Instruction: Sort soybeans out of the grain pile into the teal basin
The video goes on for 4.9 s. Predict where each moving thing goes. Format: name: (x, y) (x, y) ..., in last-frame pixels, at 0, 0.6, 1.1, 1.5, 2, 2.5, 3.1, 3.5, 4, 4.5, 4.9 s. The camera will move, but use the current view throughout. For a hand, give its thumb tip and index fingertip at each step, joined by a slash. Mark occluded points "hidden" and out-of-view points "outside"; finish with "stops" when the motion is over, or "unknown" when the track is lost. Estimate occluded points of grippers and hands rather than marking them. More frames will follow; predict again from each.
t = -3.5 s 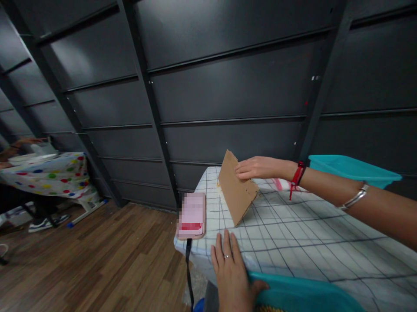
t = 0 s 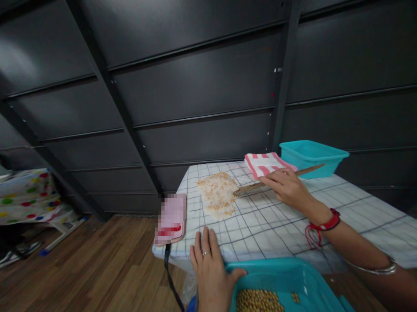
brown cardboard piece: (270, 182) (270, 185) (270, 189) (272, 189) (272, 191) (274, 196) (277, 191) (281, 198) (278, 202) (283, 221) (293, 219)
right hand: (275, 181)/(259, 181) (277, 183)/(260, 183) (280, 185)/(263, 185) (285, 187)/(265, 187) (284, 189)/(264, 188) (286, 190)/(264, 188) (289, 190)/(268, 187) (294, 196)/(272, 194) (289, 202)/(268, 200) (298, 218)/(276, 220) (312, 216)/(287, 217)

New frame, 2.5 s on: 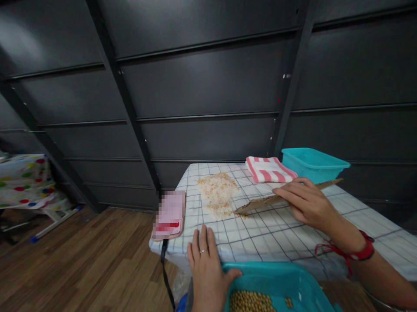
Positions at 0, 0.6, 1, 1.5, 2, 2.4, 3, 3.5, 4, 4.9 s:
brown cardboard piece: (279, 199) (282, 195) (286, 202) (283, 206) (288, 224) (298, 223) (311, 250) (297, 232) (305, 237) (280, 200)
right hand: (291, 195)/(270, 191) (294, 194)/(273, 190) (299, 201)/(278, 197) (294, 206)/(273, 202) (304, 222)/(281, 223) (317, 221)/(292, 220) (339, 259)/(310, 257) (308, 235)/(286, 234) (328, 242)/(303, 241) (289, 199)/(270, 196)

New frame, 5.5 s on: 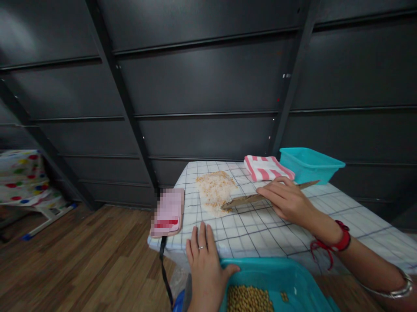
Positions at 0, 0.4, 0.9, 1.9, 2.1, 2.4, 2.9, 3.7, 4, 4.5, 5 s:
brown cardboard piece: (266, 196) (269, 202) (273, 207) (276, 209) (276, 209) (277, 210) (271, 206) (271, 213) (271, 214) (283, 221) (294, 235)
right hand: (274, 194)/(257, 194) (280, 198)/(264, 198) (288, 204)/(268, 205) unknown

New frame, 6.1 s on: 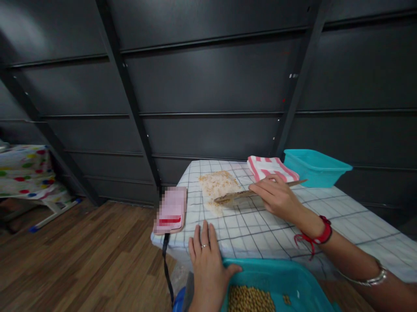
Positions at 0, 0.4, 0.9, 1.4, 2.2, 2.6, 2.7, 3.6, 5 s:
brown cardboard piece: (255, 192) (258, 194) (262, 198) (269, 205) (277, 216) (274, 214) (275, 215) (277, 215) (308, 245)
right hand: (265, 191)/(248, 189) (270, 192)/(253, 192) (279, 196)/(262, 196) (285, 202)/(269, 204) (299, 215)/(282, 219) (292, 211)/(275, 215) (293, 212)/(275, 216) (293, 213)/(275, 217) (335, 262)/(312, 259)

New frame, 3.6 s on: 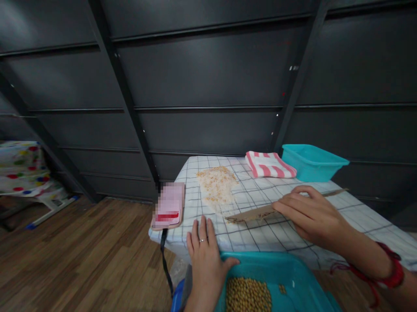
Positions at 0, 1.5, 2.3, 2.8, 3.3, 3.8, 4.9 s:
brown cardboard piece: (275, 210) (306, 239) (253, 190) (252, 179) (246, 181) (245, 186) (252, 190)
right hand: (292, 207)/(273, 211) (334, 256)/(310, 253) (255, 193)/(244, 192) (259, 174)/(244, 173) (244, 179)/(235, 179) (250, 182)/(237, 184) (263, 188)/(245, 189)

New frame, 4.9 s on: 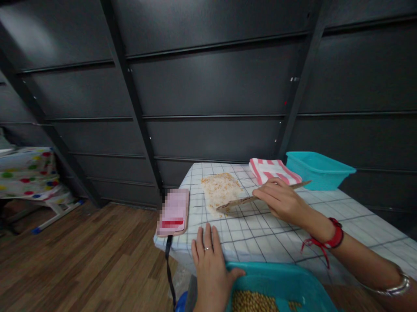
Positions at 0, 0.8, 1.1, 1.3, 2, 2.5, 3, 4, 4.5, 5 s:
brown cardboard piece: (258, 198) (260, 204) (261, 206) (261, 208) (265, 210) (265, 211) (265, 213) (268, 212) (284, 229) (299, 234)
right hand: (269, 196)/(251, 197) (269, 202)/(254, 204) (270, 205)/(254, 205) (269, 206)/(256, 207) (277, 209)/(260, 213) (278, 210)/(260, 211) (278, 211)/(258, 212) (279, 212)/(260, 214) (298, 228)/(284, 238) (318, 234)/(297, 236)

